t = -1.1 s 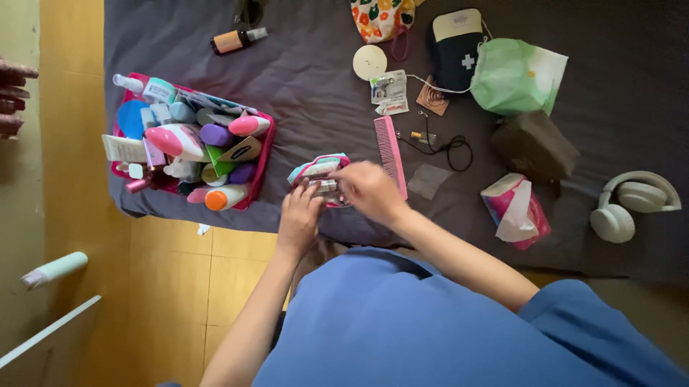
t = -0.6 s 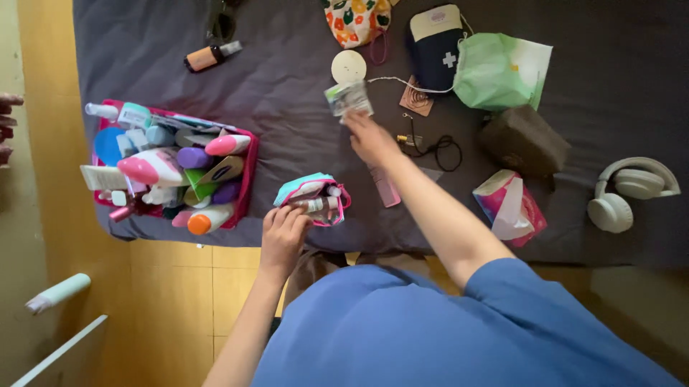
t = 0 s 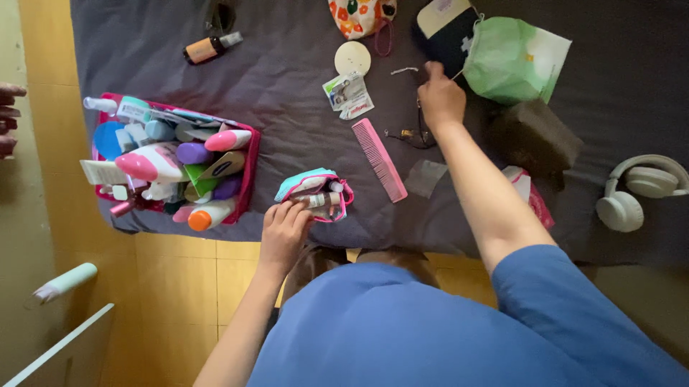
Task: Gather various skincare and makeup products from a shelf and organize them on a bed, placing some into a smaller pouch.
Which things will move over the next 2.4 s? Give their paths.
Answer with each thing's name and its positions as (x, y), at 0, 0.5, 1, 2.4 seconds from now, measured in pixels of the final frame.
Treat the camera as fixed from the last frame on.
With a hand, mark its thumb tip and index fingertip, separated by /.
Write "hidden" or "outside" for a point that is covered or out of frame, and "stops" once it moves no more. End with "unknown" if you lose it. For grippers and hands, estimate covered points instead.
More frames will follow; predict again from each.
flat pink patterned packet: (424, 75) (342, 197) (306, 208) (325, 205)
small vial with yellow cap: (412, 134) (412, 134) (412, 134) (362, 199)
small teal and pink pouch: (314, 195) (320, 196) (316, 200) (335, 208)
navy first aid pouch: (446, 34) (451, 96) stops
left hand: (311, 221)/(307, 212) (318, 217)/(315, 203) (317, 219)/(315, 199) (308, 242)/(306, 235)
right hand: (425, 88)/(428, 75) (367, 187)/(365, 176) (319, 196)/(317, 192) (370, 198)/(372, 187)

